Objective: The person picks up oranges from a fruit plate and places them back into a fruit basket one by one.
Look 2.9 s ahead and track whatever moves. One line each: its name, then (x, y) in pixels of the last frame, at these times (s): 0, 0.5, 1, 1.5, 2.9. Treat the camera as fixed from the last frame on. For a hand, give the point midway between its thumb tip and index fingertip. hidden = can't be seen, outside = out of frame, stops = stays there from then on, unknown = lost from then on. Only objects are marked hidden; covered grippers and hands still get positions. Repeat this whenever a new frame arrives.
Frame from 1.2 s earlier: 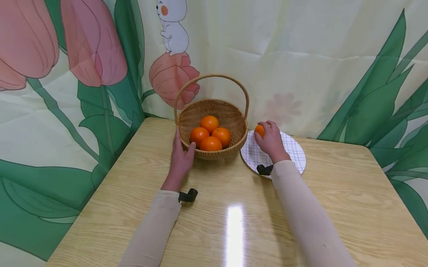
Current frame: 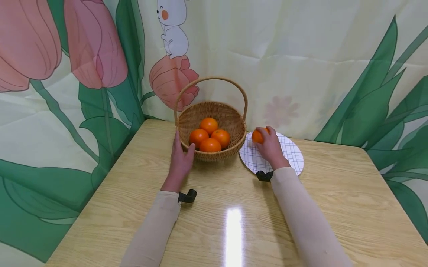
orange: (259, 136) (260, 135) (260, 131) (256, 127) (229, 140)
right hand: (259, 136) (260, 135) (259, 131) (254, 129) (228, 134)

